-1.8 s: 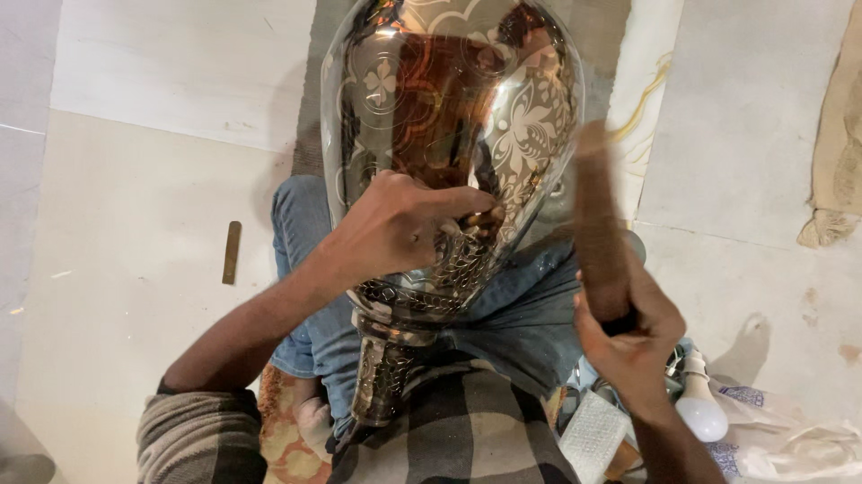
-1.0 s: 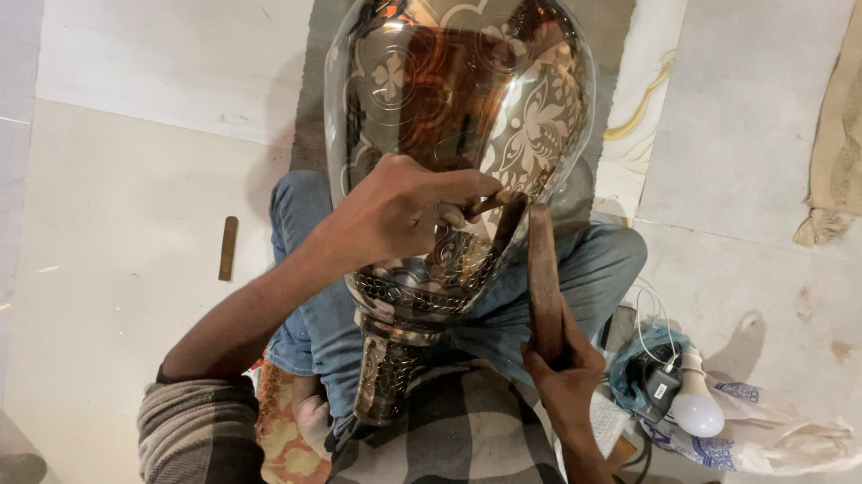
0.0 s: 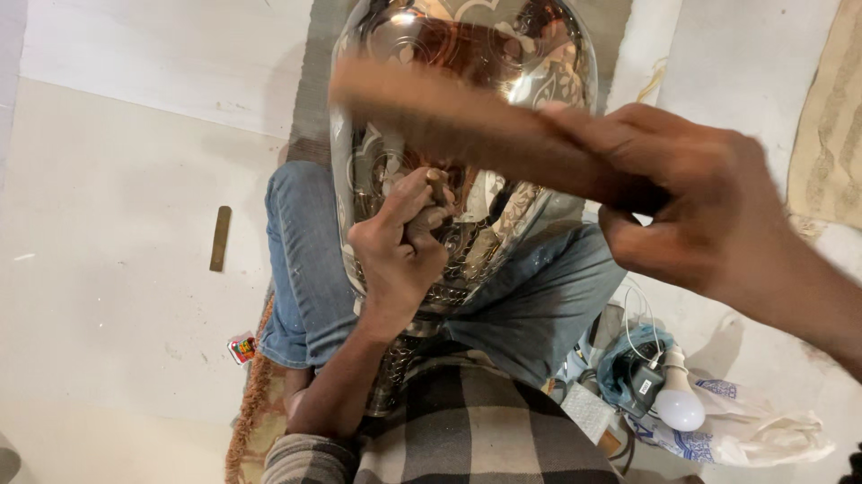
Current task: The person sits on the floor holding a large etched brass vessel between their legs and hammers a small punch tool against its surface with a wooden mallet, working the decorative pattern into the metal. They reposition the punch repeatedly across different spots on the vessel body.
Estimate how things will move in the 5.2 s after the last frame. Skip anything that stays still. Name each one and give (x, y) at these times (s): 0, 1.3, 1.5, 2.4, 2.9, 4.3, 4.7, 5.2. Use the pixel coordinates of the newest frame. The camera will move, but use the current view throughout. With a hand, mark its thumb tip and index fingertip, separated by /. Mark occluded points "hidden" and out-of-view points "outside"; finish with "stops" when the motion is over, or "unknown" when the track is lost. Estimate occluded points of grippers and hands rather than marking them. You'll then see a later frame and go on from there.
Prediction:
wooden mallet stick: (539, 148) (536, 312) (550, 302) (534, 164) (507, 180) (625, 260) (568, 328) (552, 247)
small metal punch: (436, 188) (493, 252) (471, 201) (436, 191) hidden (482, 226) (492, 257) (443, 203)
left hand: (421, 215)/(431, 174) (448, 228)/(510, 235) (433, 208)/(491, 183) (409, 219)/(427, 172) (404, 226)/(411, 192) (435, 232)/(493, 211) (442, 241)/(506, 242) (419, 215)/(444, 183)
right hand: (619, 208)/(548, 136) (521, 352)/(557, 316) (519, 351)/(547, 315) (612, 214)/(561, 136) (529, 211)/(439, 140) (584, 302)/(609, 264) (533, 343)/(570, 312) (534, 302)/(566, 254)

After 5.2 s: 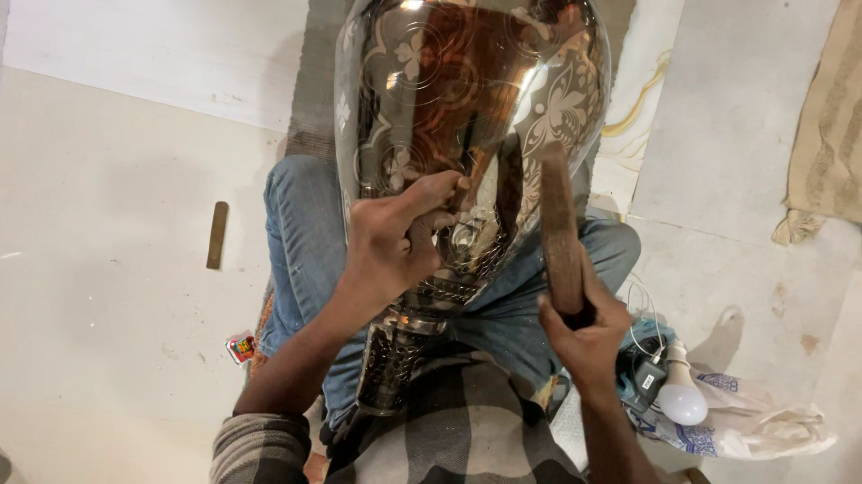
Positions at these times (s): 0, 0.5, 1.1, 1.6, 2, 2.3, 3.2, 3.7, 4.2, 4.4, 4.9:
wooden mallet stick: (562, 242) (572, 135) (580, 174) (466, 146) (532, 150) (572, 200) (567, 300) (537, 179) (515, 150) (496, 147) (517, 166)
small metal punch: (455, 198) (456, 193) (438, 204) (423, 213) (449, 208) (476, 217) (420, 190) (442, 204) (432, 206) (427, 208) (421, 229)
left hand: (429, 211)/(457, 177) (426, 217)/(450, 178) (417, 231)/(410, 202) (411, 229)/(416, 200) (433, 237)/(446, 199) (437, 251)/(473, 206) (437, 201)/(442, 171) (428, 216)/(440, 184) (414, 230)/(427, 196) (413, 230)/(418, 192) (415, 237)/(411, 215)
right hand: (543, 298)/(575, 250) (616, 216)/(575, 150) (592, 216)/(509, 133) (554, 207)/(478, 148) (596, 216)/(545, 162) (595, 252)/(602, 175) (529, 341)/(556, 309) (580, 251)/(589, 185) (591, 212)/(524, 111) (585, 205)/(509, 115) (578, 202)/(485, 138)

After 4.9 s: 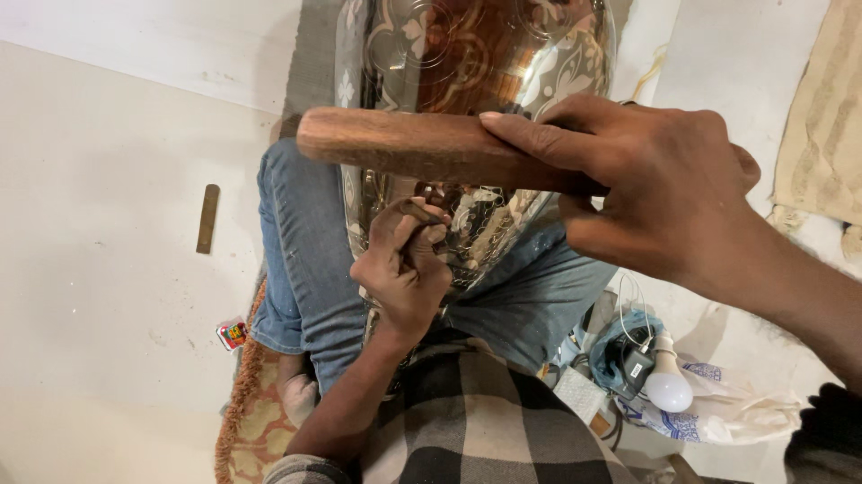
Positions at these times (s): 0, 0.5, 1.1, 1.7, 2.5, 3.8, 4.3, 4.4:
wooden mallet stick: (528, 152) (560, 180) (604, 152) (543, 305) (501, 181) (489, 195) (543, 207) (500, 170)
small metal punch: (426, 215) (449, 214) (477, 213) (502, 256) (428, 215) hidden hidden (457, 221)
left hand: (420, 222)/(416, 200) (422, 234)/(419, 201) (436, 248)/(473, 194) (459, 233)/(523, 246) (420, 217)/(426, 192) (420, 244)/(417, 223) (429, 236)/(452, 210) (438, 243)/(458, 206)
right hand: (587, 189)/(498, 122) (539, 203)/(457, 153) (608, 245)/(611, 178) (538, 333)/(562, 311) (557, 256)/(554, 184) (561, 214)/(501, 167) (578, 221)/(501, 190) (570, 218)/(565, 142)

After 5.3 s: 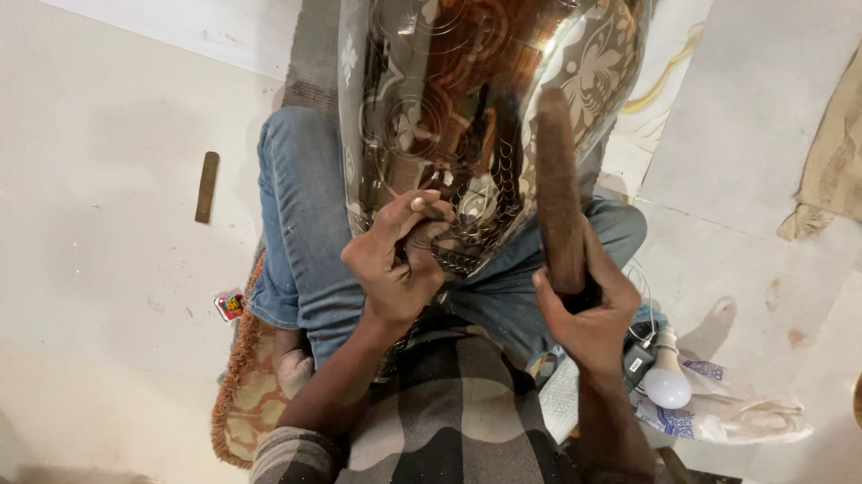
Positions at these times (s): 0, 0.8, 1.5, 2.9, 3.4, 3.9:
wooden mallet stick: (562, 208) (540, 199) (563, 278) (611, 174) (545, 159) (528, 140)
small metal punch: (430, 210) (445, 181) (460, 154) (479, 177) (463, 173) (435, 166)
left hand: (425, 212)/(428, 189) (421, 234)/(430, 207) (446, 166)/(469, 137) (432, 190)/(486, 158) (425, 191)/(476, 152) (416, 187)/(442, 148)
right hand: (543, 278)/(580, 224) (539, 195)/(452, 168) (530, 310)/(544, 292) (588, 250)/(624, 175) (592, 238)/(599, 147) (605, 208)/(562, 126)

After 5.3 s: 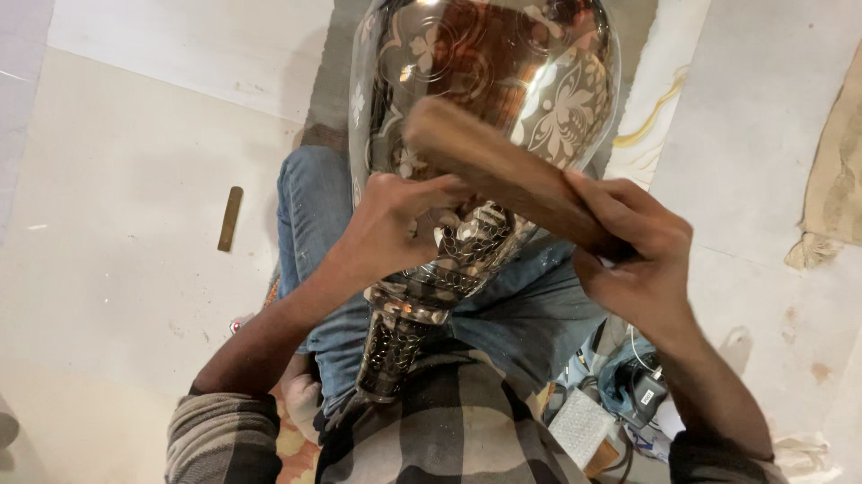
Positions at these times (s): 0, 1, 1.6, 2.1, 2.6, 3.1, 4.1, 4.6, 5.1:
wooden mallet stick: (531, 186) (585, 264) (503, 160) (487, 162) (529, 135) (523, 214) (600, 324) (564, 212) (488, 160)
small metal punch: (466, 206) (493, 228) (421, 202) (428, 205) (444, 199) (457, 213) (485, 242) (453, 229) (421, 217)
left hand: (433, 222)/(475, 187) (444, 229)/(500, 215) (407, 216)/(421, 185) (411, 214)/(425, 188) (417, 214)/(440, 186) (430, 247)/(454, 215) (433, 243)/(498, 229) (414, 237)/(436, 197) (409, 235)/(420, 196)
right hand: (586, 245)/(594, 169) (578, 306)/(596, 259) (593, 222)/(543, 144) (581, 214)/(510, 143) (571, 198)/(570, 114) (577, 261)/(568, 191) (547, 347)/(568, 327) (606, 246)/(553, 173) (576, 228)/(519, 151)

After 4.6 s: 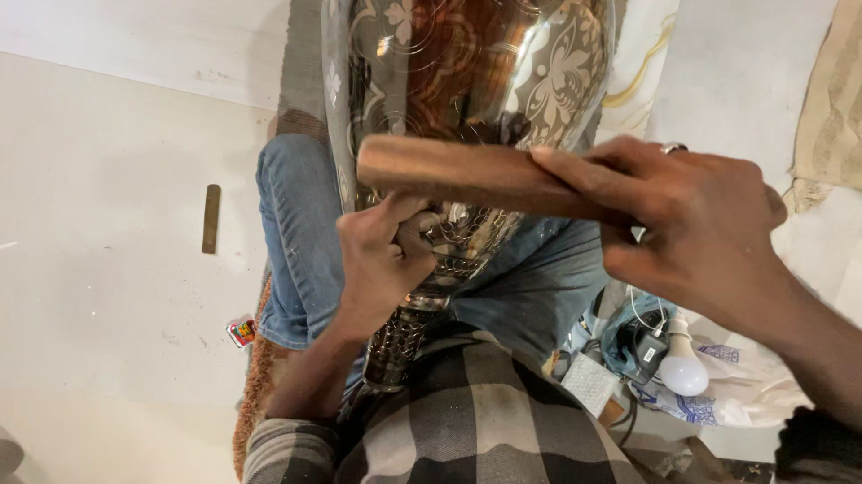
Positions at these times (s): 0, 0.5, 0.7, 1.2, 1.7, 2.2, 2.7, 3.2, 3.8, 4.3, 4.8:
wooden mallet stick: (566, 186) (482, 138) (536, 160) (548, 150) (522, 127) (536, 192) (547, 260) (544, 294) (570, 197) (502, 165) (523, 144)
small metal punch: (449, 213) (414, 203) (419, 195) (433, 197) (438, 197) (448, 205) (468, 224) (488, 243) (462, 223) (439, 205) (430, 203)
left hand: (408, 224)/(429, 181) (403, 223)/(412, 181) (410, 207)/(420, 181) (413, 212)/(429, 184) (419, 209)/(435, 190) (424, 241)/(454, 186) (422, 227)/(486, 212) (428, 235)/(500, 237) (416, 240)/(434, 192) (414, 217)/(426, 193) (410, 225)/(425, 189)
right hand: (610, 217)/(553, 145) (580, 202)/(516, 125) (599, 205)/(535, 136) (570, 154)/(528, 97) (588, 193)/(553, 146) (601, 250)/(591, 171) (568, 310)/(601, 259) (526, 336)/(556, 299) (606, 215)/(559, 152) (575, 206)/(506, 139) (562, 154)/(518, 100)

